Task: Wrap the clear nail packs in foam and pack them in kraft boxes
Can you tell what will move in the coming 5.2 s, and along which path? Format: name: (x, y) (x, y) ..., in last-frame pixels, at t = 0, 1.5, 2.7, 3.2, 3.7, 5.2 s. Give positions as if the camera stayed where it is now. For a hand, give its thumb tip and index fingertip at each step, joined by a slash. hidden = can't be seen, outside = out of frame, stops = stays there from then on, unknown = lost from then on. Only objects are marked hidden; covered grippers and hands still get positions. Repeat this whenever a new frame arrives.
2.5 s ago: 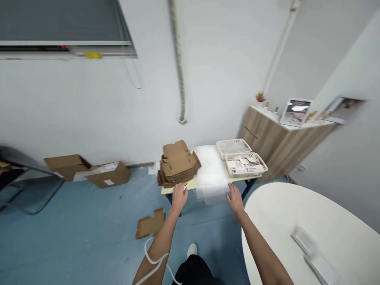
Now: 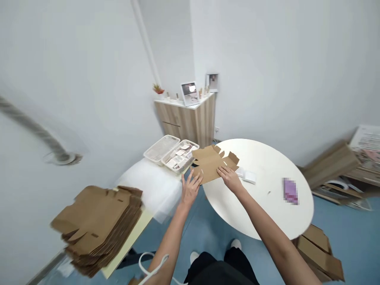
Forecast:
kraft cardboard mailer box: (211, 162) (234, 177) (232, 177) stops
left hand: (198, 185)/(204, 178) (231, 196)/(234, 196) (231, 197)/(234, 199) (232, 199)/(234, 181) stops
right hand: (222, 175)/(215, 170) (239, 197)/(236, 198) (242, 178)/(242, 181) (241, 181)/(241, 184) (242, 191)/(240, 185) (244, 189)/(244, 194)

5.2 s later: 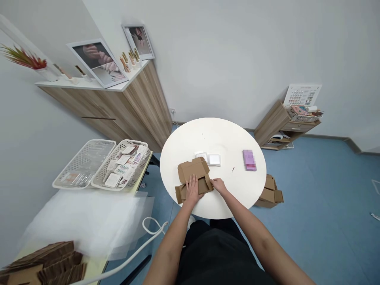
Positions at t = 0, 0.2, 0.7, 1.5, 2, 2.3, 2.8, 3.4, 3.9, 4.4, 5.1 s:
left hand: (202, 194)/(198, 176) (202, 194)/(198, 175) (202, 195)/(197, 175) (205, 194)/(200, 175) (186, 196)/(182, 192) (192, 197)/(189, 188) (186, 191)/(181, 180) (182, 194)/(180, 184) (188, 192)/(189, 194) (192, 187)/(188, 189) (195, 190)/(189, 178)
right hand: (211, 180)/(211, 185) (206, 186)/(210, 185) (210, 186)/(211, 182) (205, 197)/(200, 177) stops

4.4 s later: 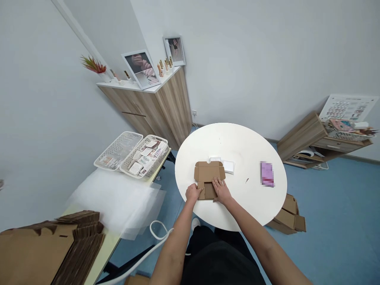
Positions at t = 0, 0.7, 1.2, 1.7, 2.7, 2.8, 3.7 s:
kraft cardboard mailer box: (209, 180) (204, 177) (197, 173) (196, 172) (197, 175) stops
white foam-wrapped nail pack: (229, 167) (229, 167) (228, 165) (227, 167) (200, 188) stops
left hand: (201, 189)/(197, 190) (205, 192)/(200, 180) (202, 189)/(193, 174) (202, 187)/(192, 172) (203, 192)/(200, 179) stops
right hand: (213, 201)/(211, 179) (212, 201)/(207, 179) (221, 168)/(224, 162) (227, 165)/(230, 165) (201, 185)/(202, 183) (200, 184)/(202, 184) (215, 164)/(218, 161)

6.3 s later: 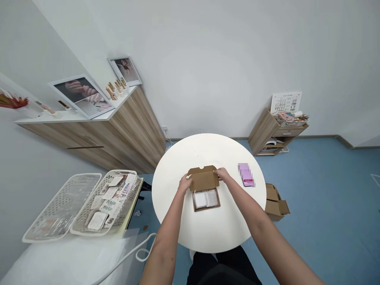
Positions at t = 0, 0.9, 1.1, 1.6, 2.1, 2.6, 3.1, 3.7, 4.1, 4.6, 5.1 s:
kraft cardboard mailer box: (205, 188) (206, 202) (207, 203) (206, 207) (205, 206) (206, 207) (205, 207) (205, 210) (204, 211) (204, 215) (229, 212)
left hand: (193, 179)/(189, 174) (193, 208)/(195, 199) (193, 215)/(196, 203) (196, 224)/(195, 209) (198, 224)/(194, 207) (193, 213)/(193, 206) unknown

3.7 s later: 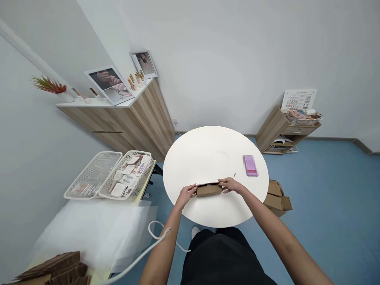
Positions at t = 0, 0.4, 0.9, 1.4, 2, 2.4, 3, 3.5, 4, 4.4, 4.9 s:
kraft cardboard mailer box: (208, 190) (208, 190) (208, 194) (231, 193) (302, 211) (310, 203) (282, 196) (283, 198) (283, 198) (283, 198) hidden
left hand: (197, 186)/(198, 184) (197, 194)/(197, 186) (200, 198)/(199, 193) (223, 193)/(218, 184) (297, 209)/(289, 201) (292, 205)/(287, 199) (269, 198)/(276, 194) (272, 202)/(278, 194) (287, 194)/(291, 190) (237, 212)/(237, 204) (158, 250)/(161, 239)
right hand: (218, 184)/(216, 182) (221, 189)/(217, 181) (222, 196)/(216, 187) (246, 205)/(241, 198) (332, 235)/(333, 228) (326, 213)/(325, 211) (292, 201)/(292, 199) (291, 203)/(297, 202) unknown

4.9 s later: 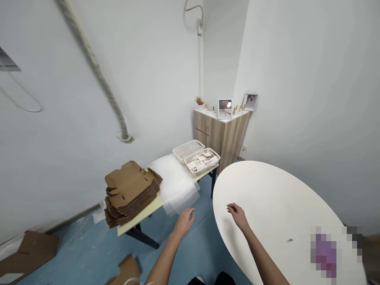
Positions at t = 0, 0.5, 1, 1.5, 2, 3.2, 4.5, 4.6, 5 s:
clear plastic nail pack: hidden hidden (191, 148) (190, 145) (205, 152) hidden (238, 185) stops
clear plastic nail pack: hidden hidden hidden hidden hidden hidden (189, 149) (194, 148) (217, 156)
left hand: (193, 214)/(197, 210) (182, 171)/(182, 166) (185, 162)/(186, 157) (185, 162)/(185, 156) (202, 151)/(203, 152) (203, 163)/(205, 159) (190, 152)/(187, 148) (194, 150)/(191, 147) (219, 160)/(217, 154)
right hand: (229, 206)/(227, 207) (199, 161)/(198, 162) (190, 148)/(191, 147) (188, 144)/(190, 145) (206, 154)/(206, 152) unknown

